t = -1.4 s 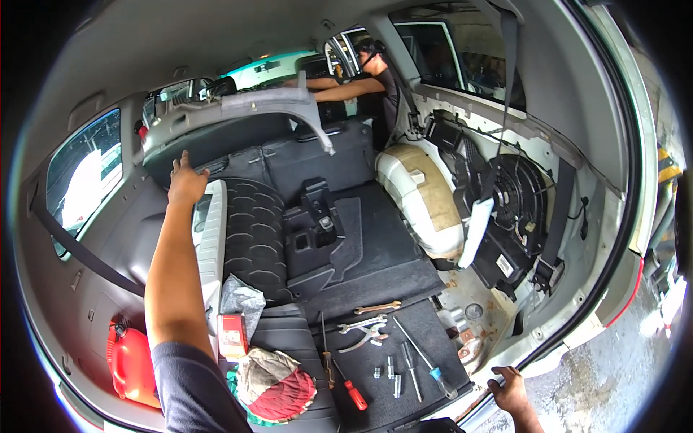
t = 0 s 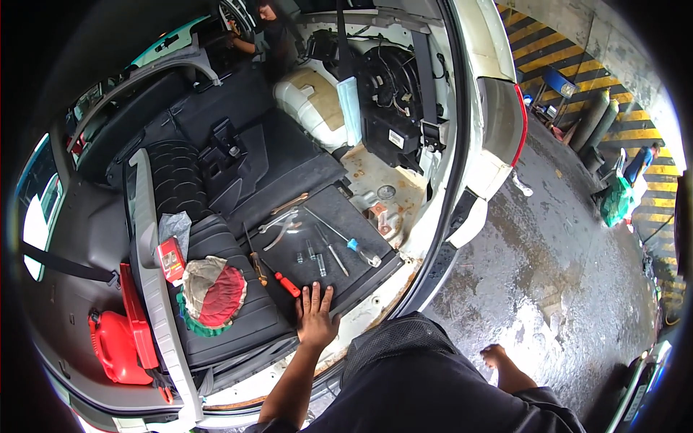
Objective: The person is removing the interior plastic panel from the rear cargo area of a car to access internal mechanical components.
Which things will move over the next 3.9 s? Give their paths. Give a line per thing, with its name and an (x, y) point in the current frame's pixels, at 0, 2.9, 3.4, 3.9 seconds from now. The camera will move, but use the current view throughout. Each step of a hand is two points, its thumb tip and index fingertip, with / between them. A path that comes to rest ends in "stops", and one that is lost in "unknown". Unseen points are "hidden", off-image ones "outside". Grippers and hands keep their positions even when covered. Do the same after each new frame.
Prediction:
white electrical connector with wires: hidden (381, 115) (404, 118) (403, 119)
left hand: (338, 317)/(328, 288) (388, 115)/(379, 113) (414, 122)/(406, 117) (410, 118)/(404, 120)
right hand: (477, 357)/(473, 353) outside outside outside

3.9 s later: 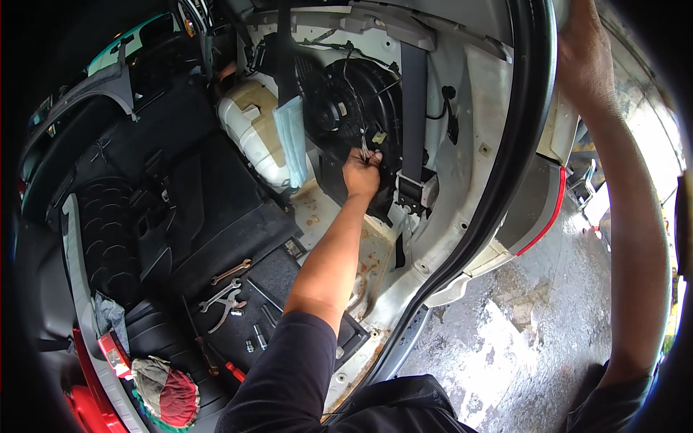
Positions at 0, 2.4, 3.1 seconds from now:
left hand: (378, 153)/(369, 155) (363, 146)/(350, 144) (356, 106)/(364, 122)

